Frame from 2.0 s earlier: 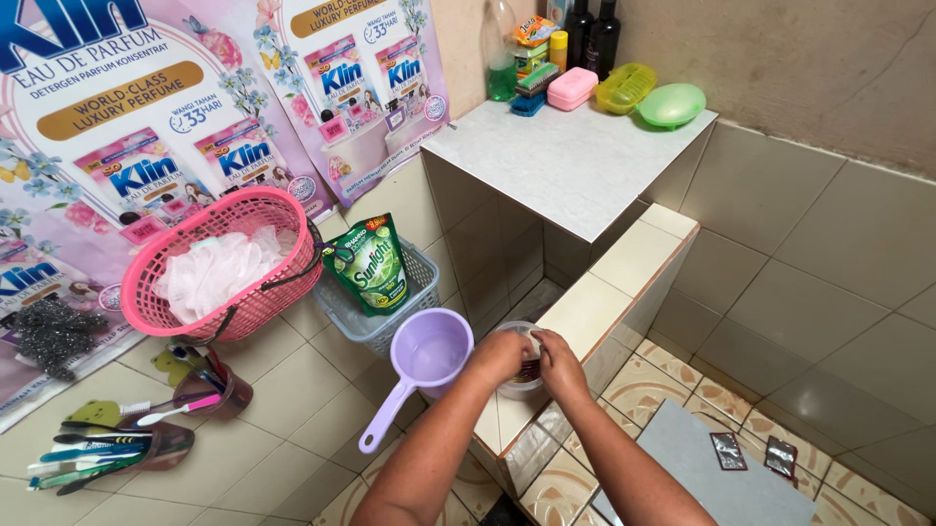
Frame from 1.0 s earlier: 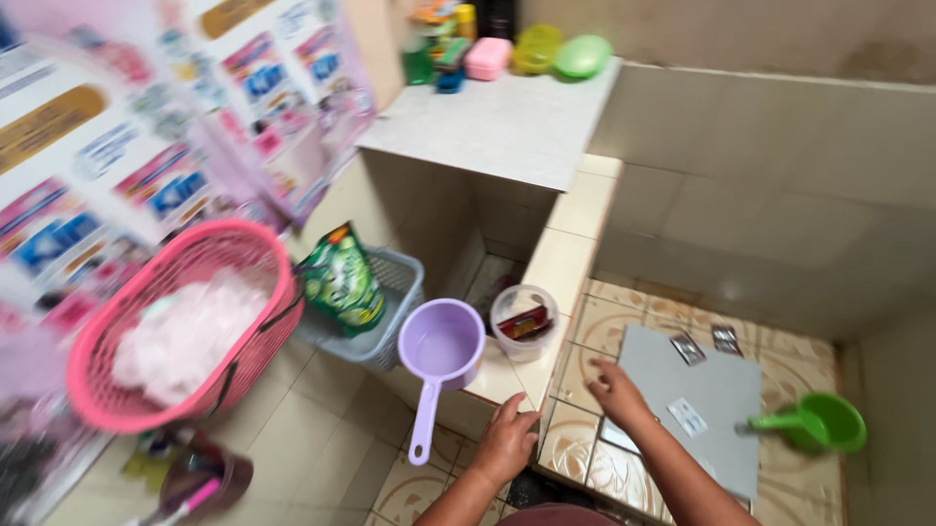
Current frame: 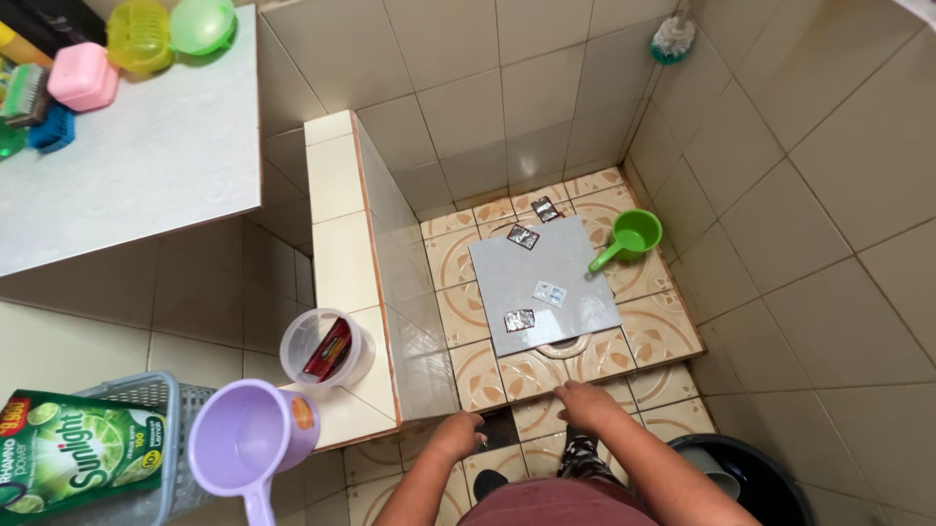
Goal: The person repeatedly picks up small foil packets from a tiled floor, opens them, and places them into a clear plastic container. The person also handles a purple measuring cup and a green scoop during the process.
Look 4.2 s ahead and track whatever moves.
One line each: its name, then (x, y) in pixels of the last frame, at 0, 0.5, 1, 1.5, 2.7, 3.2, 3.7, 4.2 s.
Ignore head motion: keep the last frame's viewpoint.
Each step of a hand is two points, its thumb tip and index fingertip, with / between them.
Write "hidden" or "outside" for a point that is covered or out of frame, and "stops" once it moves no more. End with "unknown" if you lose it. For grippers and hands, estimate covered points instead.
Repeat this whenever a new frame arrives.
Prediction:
left hand: (483, 440)/(480, 423) (490, 410)/(481, 400) (520, 379)/(513, 372) (504, 371)/(498, 363) (498, 354)/(491, 350) (544, 315)/(538, 313) (535, 268)/(526, 268) (539, 267)/(531, 262)
right hand: (561, 417)/(556, 391) (612, 379)/(609, 361) (627, 378)/(623, 358) (619, 374)/(619, 354) (562, 311)/(559, 296) (566, 277)/(565, 268) (571, 273)/(573, 270) (584, 261)/(583, 260)

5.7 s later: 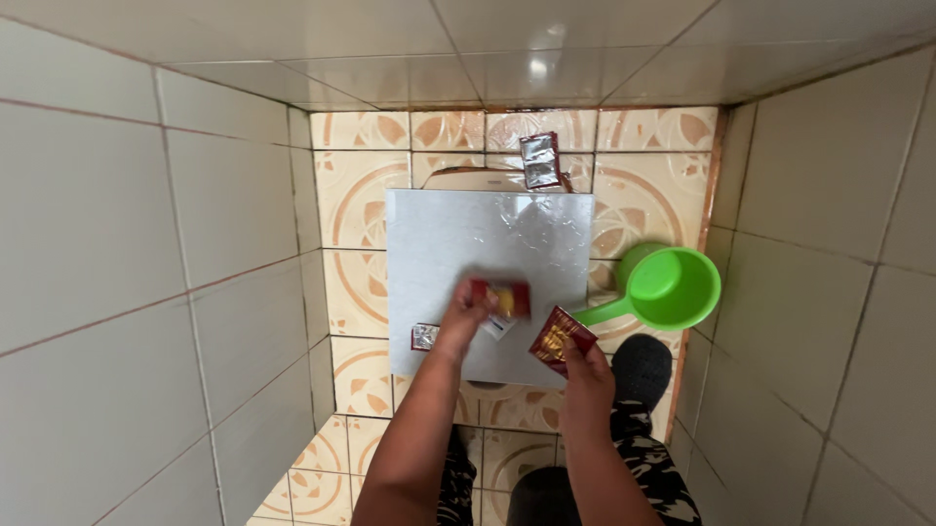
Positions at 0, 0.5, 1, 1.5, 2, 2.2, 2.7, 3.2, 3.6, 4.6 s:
red and gold foil packet: (562, 340) (601, 318) (606, 319) (599, 322) (601, 320) (600, 326) (588, 341) (551, 375) (496, 435) outside
red and gold foil packet: (500, 298) (497, 219) (497, 219) (497, 219) (497, 219) (497, 219) (472, 248) (450, 243) stops
red and gold foil packet: hidden hidden (502, 175) (517, 223) (507, 238) stops
red and gold foil packet: (540, 159) (529, 142) (516, 162) (539, 152) (516, 153) (481, 213) (417, 285) stops
left hand: (492, 297)/(485, 283) (565, 192)/(557, 160) (506, 195)/(506, 188) (510, 226)/(513, 202) (526, 197)/(513, 176) (481, 243)/(474, 229) (493, 287)/(477, 262) (495, 335)/(486, 322) (448, 390)/(457, 383) outside
right hand: (572, 343)/(569, 332) (615, 332)/(608, 321) (614, 333)/(608, 319) (610, 336)/(604, 323) (608, 336)/(602, 322) (608, 339)/(603, 325) (601, 351)/(595, 338) (561, 374)/(557, 360) (509, 399)/(504, 389) outside

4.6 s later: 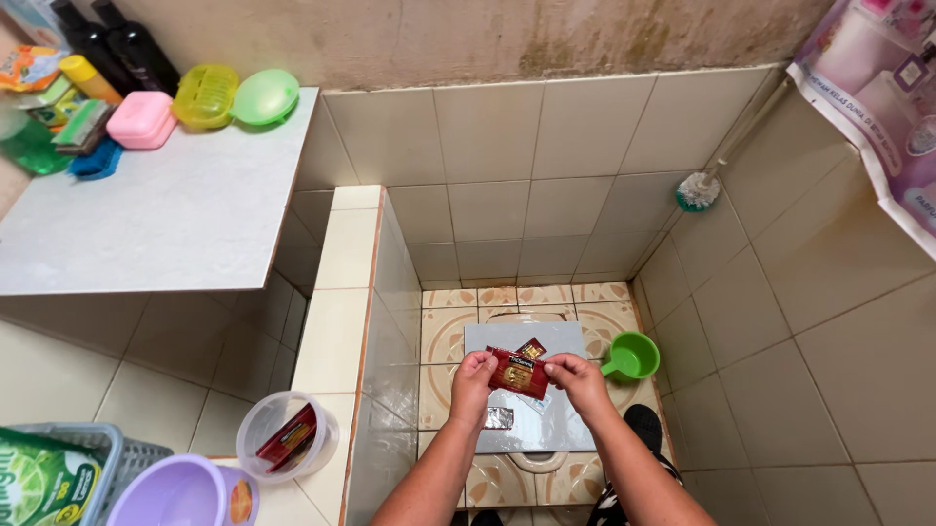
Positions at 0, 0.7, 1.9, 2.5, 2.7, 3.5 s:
red and gold foil packet: (518, 374) (511, 371) (462, 418) (445, 436) (416, 449) outside
left hand: (494, 356)/(497, 355) (487, 361)/(493, 360) (449, 415)/(449, 412) (437, 446)/(437, 445) (404, 459)/(404, 460) outside
right hand: (548, 365)/(544, 364) (533, 349)/(529, 356) (460, 396)/(464, 399) (436, 413)/(439, 423) (414, 426)/(418, 430) outside

